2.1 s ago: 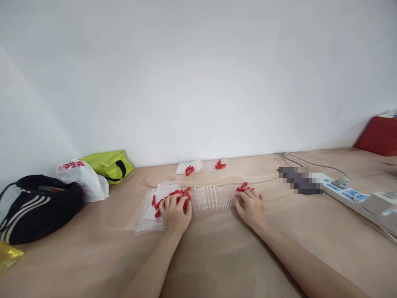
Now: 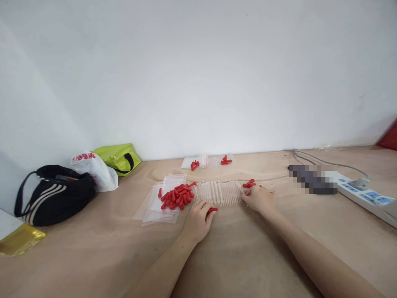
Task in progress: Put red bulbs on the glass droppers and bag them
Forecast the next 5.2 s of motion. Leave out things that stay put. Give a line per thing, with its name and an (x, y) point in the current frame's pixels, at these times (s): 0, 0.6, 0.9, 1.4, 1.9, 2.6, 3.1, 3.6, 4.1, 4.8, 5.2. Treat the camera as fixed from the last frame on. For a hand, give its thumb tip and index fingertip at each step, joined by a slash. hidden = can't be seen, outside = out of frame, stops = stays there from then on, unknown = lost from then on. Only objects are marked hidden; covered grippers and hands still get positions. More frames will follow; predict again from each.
red rubber bulb: (213, 210) (209, 202) (208, 204) (209, 206) (212, 212) (214, 214) (240, 175) (240, 179) stops
glass dropper tube: (243, 195) (224, 201) (221, 203) (220, 206) (222, 210) (222, 213) (246, 187) (243, 194) stops
red rubber bulb: hidden hidden hidden hidden hidden hidden hidden hidden (245, 187) (246, 187) (231, 199)
left hand: (213, 212)/(216, 212) (209, 204)/(213, 203) (209, 205)/(211, 204) (211, 207)/(214, 208) (213, 212)/(215, 215) (215, 214)/(218, 217) (208, 208)/(211, 200) (209, 208)/(211, 204) (217, 193)/(214, 194) (218, 187)/(220, 188) (211, 203)/(211, 207)
right hand: (246, 195)/(246, 200) (234, 203)/(229, 204) (233, 205)/(227, 206) (229, 207)/(225, 211) (231, 209)/(228, 214) (227, 212)/(228, 220) (246, 188)/(245, 191) (252, 189)/(251, 192) (247, 195)/(250, 196) (248, 190)/(246, 189) (232, 202)/(228, 201)

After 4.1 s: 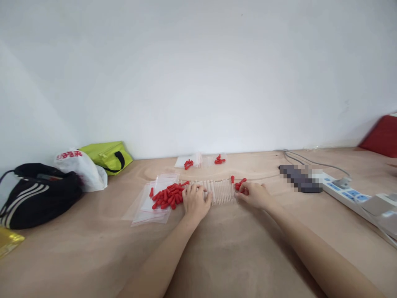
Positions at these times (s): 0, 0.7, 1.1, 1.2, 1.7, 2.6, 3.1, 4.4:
red rubber bulb: (238, 186) (238, 186) (223, 199) (221, 202) (221, 206) (222, 208) (222, 212) (241, 174)
glass dropper tube: hidden hidden (208, 203) (208, 205) (211, 205) (213, 209) (214, 212) (244, 190)
left hand: (210, 193)/(207, 193) (211, 186)/(213, 188) (203, 202)/(203, 207) (202, 206)/(205, 207) (203, 207)/(211, 206) (206, 211)/(215, 208) (208, 213)/(217, 211) (203, 206)/(202, 197)
right hand: (239, 194)/(242, 195) (240, 190)/(238, 189) (224, 201)/(221, 201) (222, 204)/(219, 204) (221, 209)/(218, 208) (220, 210)/(217, 212) (217, 215)/(218, 214) (241, 176)/(243, 173)

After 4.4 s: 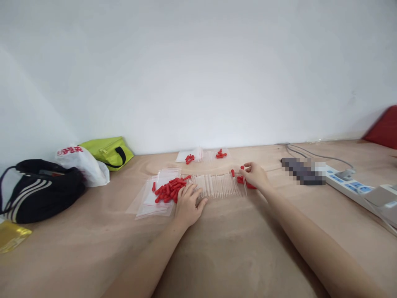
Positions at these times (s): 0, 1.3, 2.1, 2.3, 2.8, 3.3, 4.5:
glass dropper tube: (245, 184) (237, 185) hidden hidden hidden hidden hidden
red rubber bulb: hidden hidden (231, 195) (231, 193) (224, 197) (222, 200) (224, 206)
left hand: (205, 199)/(204, 191) (205, 196)/(204, 191) (210, 184)/(206, 186) (208, 185)/(206, 187) (204, 200)/(205, 202) (204, 202)/(210, 201) (208, 207)/(215, 206)
right hand: (242, 170)/(244, 167) (237, 176)/(237, 178) (232, 198)/(233, 198) (230, 195)/(232, 197) (226, 199)/(221, 199) (221, 206)/(217, 201) (220, 209)/(219, 209)

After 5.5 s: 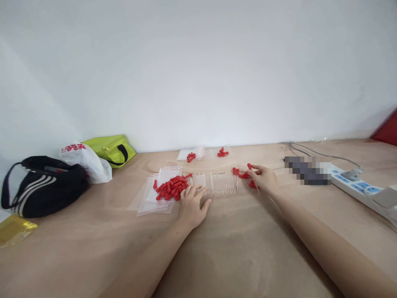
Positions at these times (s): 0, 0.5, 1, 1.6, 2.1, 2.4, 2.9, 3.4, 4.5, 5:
red rubber bulb: (250, 166) (242, 172) stops
glass dropper tube: (256, 183) (246, 185) stops
red rubber bulb: hidden hidden (247, 174) (224, 190) (226, 189) (227, 188) (228, 188) (225, 191) (223, 199) (224, 202)
glass dropper tube: hidden hidden hidden hidden hidden hidden (207, 185) (212, 194) (214, 199) (215, 202)
left hand: (207, 200)/(208, 189) (208, 201)/(208, 192) (207, 200)/(206, 191) (211, 189)/(206, 184) (207, 182)/(204, 183) (207, 182)/(204, 181) (205, 182)/(205, 184) (203, 195)/(209, 196) (203, 201)/(212, 201) (207, 204)/(213, 206)
right hand: (248, 170)/(249, 167) (248, 175)/(246, 175) (248, 175)/(249, 174) (227, 194)/(224, 193) (227, 193)/(222, 191) (226, 192)/(219, 189) (228, 191)/(221, 189) (224, 195)/(220, 195) (223, 202)/(218, 202) (221, 206)/(220, 205)

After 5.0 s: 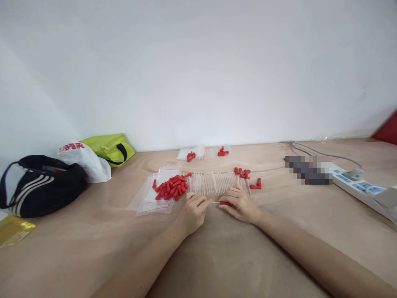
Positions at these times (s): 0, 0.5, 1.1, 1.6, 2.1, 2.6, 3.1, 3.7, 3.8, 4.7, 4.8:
red rubber bulb: (225, 203) (221, 204) (221, 191) (249, 167) (247, 173) (251, 176) stops
glass dropper tube: (215, 202) (215, 204) (215, 197) (247, 183) (248, 187) (247, 187) hidden hidden hidden hidden hidden
red rubber bulb: (255, 187) (255, 187) (255, 187) (255, 187) (255, 187) (255, 187) (229, 192) (222, 197) (222, 197) (224, 193) (224, 193)
left hand: (207, 204)/(213, 206) (209, 204)/(214, 206) (214, 203)/(216, 200) (215, 205)/(218, 200) (212, 204)/(214, 201) (203, 194)/(202, 189) (199, 188)/(195, 187) (200, 179)/(196, 181) stops
right hand: (221, 206)/(220, 205) (220, 207)/(219, 207) (221, 192)/(220, 187) (246, 170)/(251, 167) (252, 179)/(252, 178) (256, 176)/(254, 176) (236, 192)/(231, 193) (223, 199)/(220, 200) (223, 198)/(220, 199) (223, 194)/(222, 195) (223, 194)/(222, 195)

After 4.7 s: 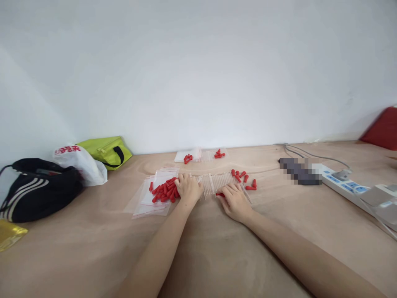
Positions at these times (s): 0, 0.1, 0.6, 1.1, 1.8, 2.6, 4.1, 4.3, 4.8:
red rubber bulb: (220, 195) (220, 195) (219, 195) (218, 198) (219, 203) (218, 192) (247, 168) (242, 170) (242, 175)
glass dropper tube: hidden (202, 185) (208, 197) (210, 199) (211, 203) (209, 198) (242, 189) stops
left hand: (198, 182)/(194, 184) (198, 182)/(195, 184) (202, 200)/(206, 200) (203, 202)/(210, 200) (206, 205)/(212, 205) (209, 201)/(210, 198) (204, 201)/(204, 197) (204, 200)/(204, 197) (202, 193)/(200, 191)
right hand: (220, 196)/(218, 197) (220, 196)/(218, 197) (219, 197)/(213, 195) (218, 200)/(213, 198) (216, 206)/(215, 205) (216, 196)/(216, 190) (250, 167)/(248, 167) (244, 170)/(240, 171) (237, 176)/(240, 178)

